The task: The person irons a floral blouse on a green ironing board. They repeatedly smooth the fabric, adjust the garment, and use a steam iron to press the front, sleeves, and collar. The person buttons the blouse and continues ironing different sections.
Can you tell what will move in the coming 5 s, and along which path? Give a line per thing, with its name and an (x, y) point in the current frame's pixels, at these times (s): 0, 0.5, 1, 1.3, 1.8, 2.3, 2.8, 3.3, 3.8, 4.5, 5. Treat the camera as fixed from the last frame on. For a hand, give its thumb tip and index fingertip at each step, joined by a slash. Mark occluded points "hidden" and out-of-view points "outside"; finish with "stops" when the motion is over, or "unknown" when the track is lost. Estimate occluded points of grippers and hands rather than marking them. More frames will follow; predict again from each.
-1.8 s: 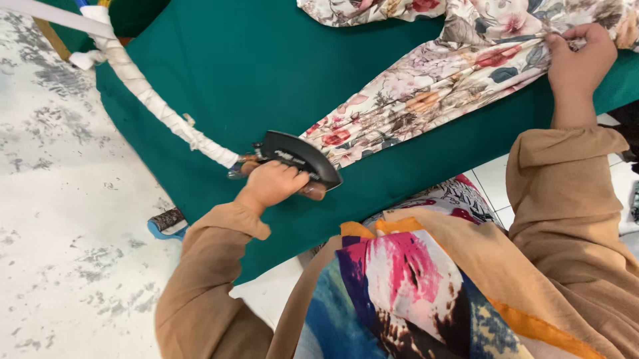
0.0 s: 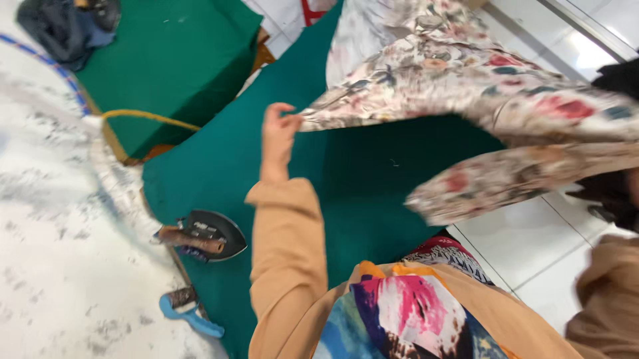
floral blouse: (469, 85) (310, 189) (177, 44) (269, 70) (346, 133) (337, 125) (348, 132) (352, 138) (350, 134) (349, 141) (350, 144)
left hand: (303, 116)/(298, 113) outside outside (221, 197)/(218, 194) (309, 269)/(308, 262) (287, 191)/(275, 184) (286, 184)/(271, 172) (271, 215)/(260, 216) (264, 221)/(253, 220) (302, 246)/(284, 246) (314, 254)/(304, 257)

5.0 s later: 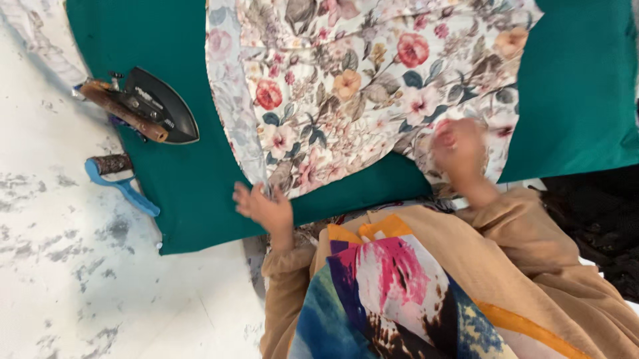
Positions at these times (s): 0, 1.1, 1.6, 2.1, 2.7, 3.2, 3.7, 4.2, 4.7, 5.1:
floral blouse: (369, 75) (361, 80) (380, 67) (378, 56) (367, 60) (370, 71) (370, 72) (373, 51) (375, 56) (371, 74)
left hand: (276, 184)/(264, 182) (275, 125)/(255, 101) (291, 153)/(273, 135) (242, 55)/(235, 56) (275, 76)/(253, 56) (243, 114)/(217, 97) (241, 128)/(217, 115) (235, 87)/(212, 66) (247, 135)/(225, 118) (249, 168)/(237, 166)
right hand: (444, 129)/(451, 125) (454, 180)/(433, 165) (528, 25)/(527, 26) (523, 33)/(531, 31) (498, 8)/(510, 3) (506, 2)/outside (507, 21)/outside outside (505, 2)/outside (479, 67)/(485, 51)

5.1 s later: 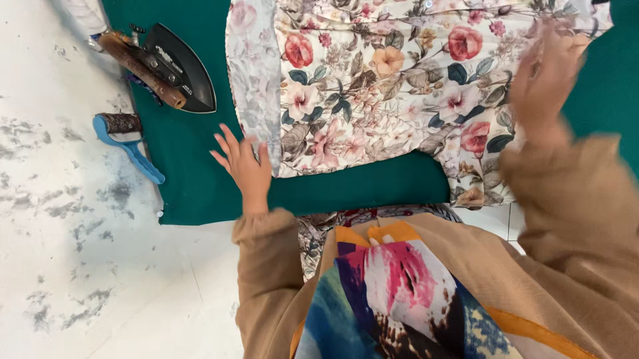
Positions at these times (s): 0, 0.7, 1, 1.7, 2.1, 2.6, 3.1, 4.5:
floral blouse: (409, 65) (403, 84) (405, 91) (405, 89) (397, 102) (390, 98) (400, 84) (412, 77)
black steam iron with wooden handle: (172, 70) (172, 70) (172, 70) (172, 70) (266, 162) (328, 183) (339, 156) (236, 35)
left hand: (267, 144)/(254, 140) (292, 173)/(287, 178) (299, 187)/(291, 190) (156, 94)/(152, 67) (260, 188)/(256, 154) (340, 193)/(334, 195) (352, 164)/(342, 149) (243, 56)/(214, 10)
right hand: (521, 74)/(531, 58) (451, 150)/(463, 149) (457, 155)/(468, 154) (451, 155)/(454, 159) (447, 159)/(449, 161) (447, 166)/(451, 178) (419, 184)/(422, 172) (420, 182)/(432, 169)

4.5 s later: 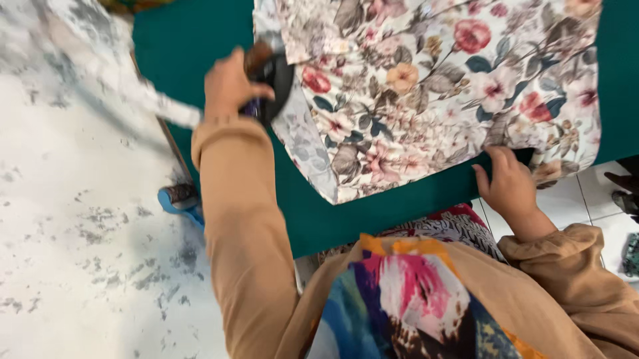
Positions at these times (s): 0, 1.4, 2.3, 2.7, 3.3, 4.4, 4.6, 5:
floral blouse: (434, 70) (427, 99) (418, 66) (435, 35) (439, 9) (454, 10) (451, 17) (445, 27)
black steam iron with wooden handle: (263, 85) (244, 181) (377, 159) (392, 95) (475, 47) (579, 24) (479, 79) (473, 112)
left hand: (273, 99)/(242, 68) (361, 218)/(356, 211) (390, 178)/(374, 144) (406, 95)/(384, 73) (488, 61)/(476, 32) (585, 62)/(586, 20) (490, 108)/(474, 77) (469, 143)/(468, 122)
right hand: (476, 167)/(485, 151) (491, 167)/(478, 159) (550, 43)/(578, 35) (562, 52)/(567, 55) (572, 57)/(573, 63) unknown

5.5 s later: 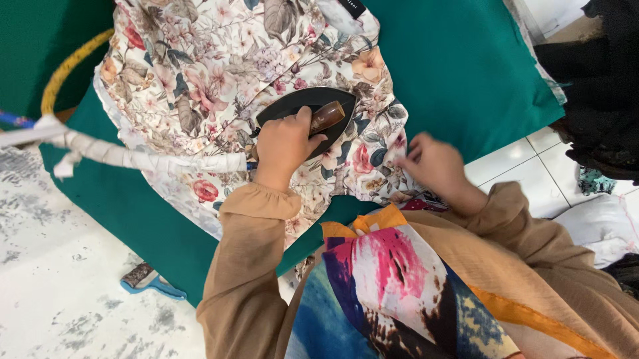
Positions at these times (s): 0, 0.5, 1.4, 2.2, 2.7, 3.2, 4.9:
floral blouse: (260, 90) (264, 91) (260, 103) (260, 103) (263, 115) (263, 124) hidden
black steam iron with wooden handle: (308, 120) (321, 136) (272, 157) (213, 219) (148, 263) (148, 263) (203, 230)
left hand: (325, 142)/(305, 127) (325, 156)/(321, 147) (296, 165)/(260, 148) (226, 203)/(207, 205) (232, 252)/(217, 247) (274, 237)/(271, 248) (240, 228)/(235, 212)
right hand: (400, 153)/(414, 146) (418, 165)/(424, 162) (384, 30)/outside (413, 48)/(425, 44) (418, 54)/(437, 53) (441, 65)/(454, 64) unknown

